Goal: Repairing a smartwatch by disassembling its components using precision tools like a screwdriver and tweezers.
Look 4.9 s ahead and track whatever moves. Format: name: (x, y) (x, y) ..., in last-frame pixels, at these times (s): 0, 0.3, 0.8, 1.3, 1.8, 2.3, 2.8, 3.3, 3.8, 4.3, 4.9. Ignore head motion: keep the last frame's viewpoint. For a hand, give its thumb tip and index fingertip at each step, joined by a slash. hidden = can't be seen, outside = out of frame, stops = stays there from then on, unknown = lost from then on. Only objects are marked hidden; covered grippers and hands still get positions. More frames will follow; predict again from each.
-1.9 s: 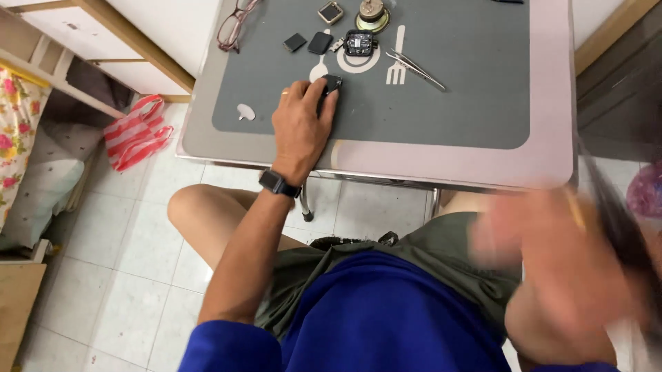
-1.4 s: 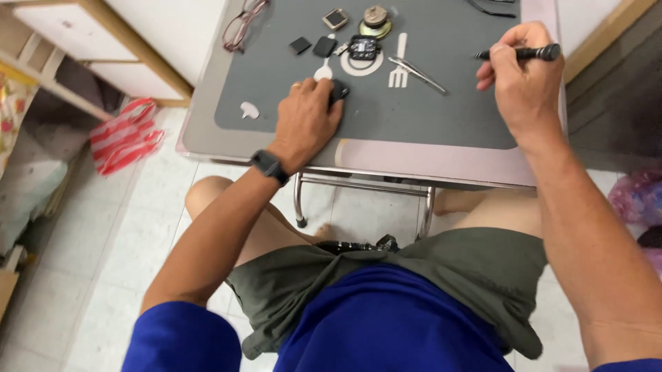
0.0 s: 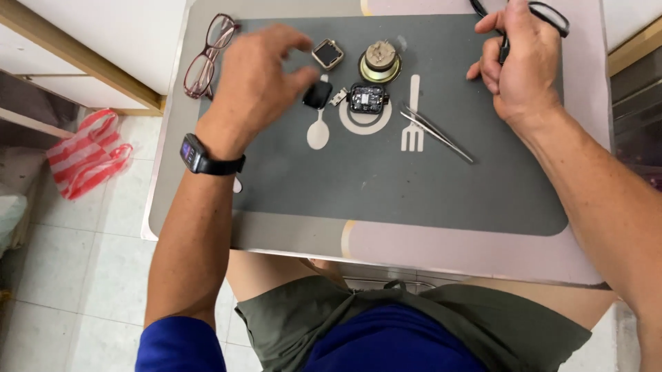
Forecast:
black precision screwdriver: (506, 43) (495, 48) (480, 52) (473, 92) (426, 123) (436, 143) (415, 151) (416, 161) (393, 168) (398, 161) (408, 162)
open smartwatch with exposed circuit board: (367, 99) (371, 102) (371, 176) (368, 179) (366, 179) (367, 179) (367, 181) stops
left hand: (310, 70)/(310, 48) (362, 120)/(372, 82) (366, 193)/(366, 156) (366, 192)/(367, 162) (362, 192)/(363, 160) (372, 197)/(363, 161) (370, 195)/(361, 163) (371, 197)/(363, 166) (367, 194)/(362, 166) stops
right hand: outside/(480, 34) (492, 14)/(470, 31) (466, 33)/(469, 34) (495, 52)/(487, 62) (418, 116)/(428, 105) (407, 135)/(442, 125) (386, 149)/(417, 138) (381, 153)/(418, 155) (389, 156)/(382, 167) (377, 153)/(386, 152) (390, 147)/(395, 154)

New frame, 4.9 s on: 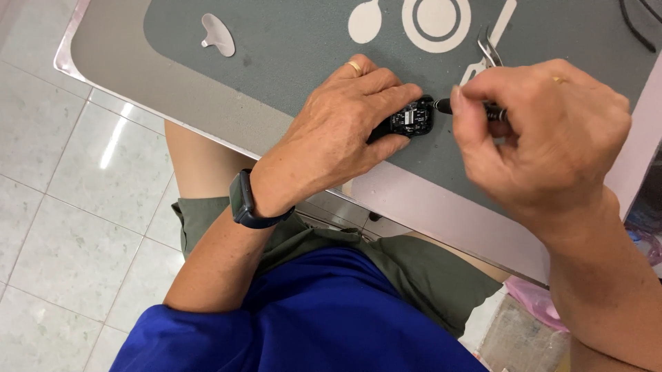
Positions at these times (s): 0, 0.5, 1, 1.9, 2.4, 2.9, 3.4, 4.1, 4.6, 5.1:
right hand: (471, 82)/(476, 93) (483, 92)/(477, 96) (477, 99)/(473, 93) (485, 98)/(483, 79) (487, 93)/(486, 73) (469, 86)/(484, 76) (470, 89)/(485, 83) (480, 103)/(472, 87) (455, 108)/(472, 86) (476, 110)/(483, 68)

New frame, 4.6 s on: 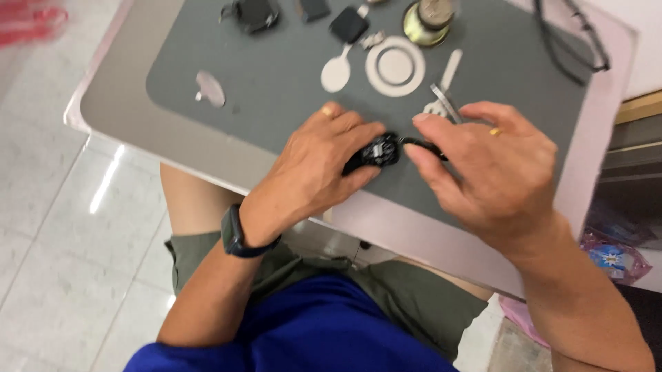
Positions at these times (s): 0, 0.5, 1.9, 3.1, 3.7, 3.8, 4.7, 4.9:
black precision screwdriver: (434, 150) (434, 148) (433, 151) (435, 149) (446, 143) (431, 149) (451, 147) (429, 149)
right hand: (409, 140)/(421, 122) (429, 141)/(425, 109) (417, 134)/(418, 119) (428, 138)/(416, 118) (437, 126)/(432, 110) (437, 144)/(414, 127) (423, 130)/(437, 115) (440, 133)/(420, 127)

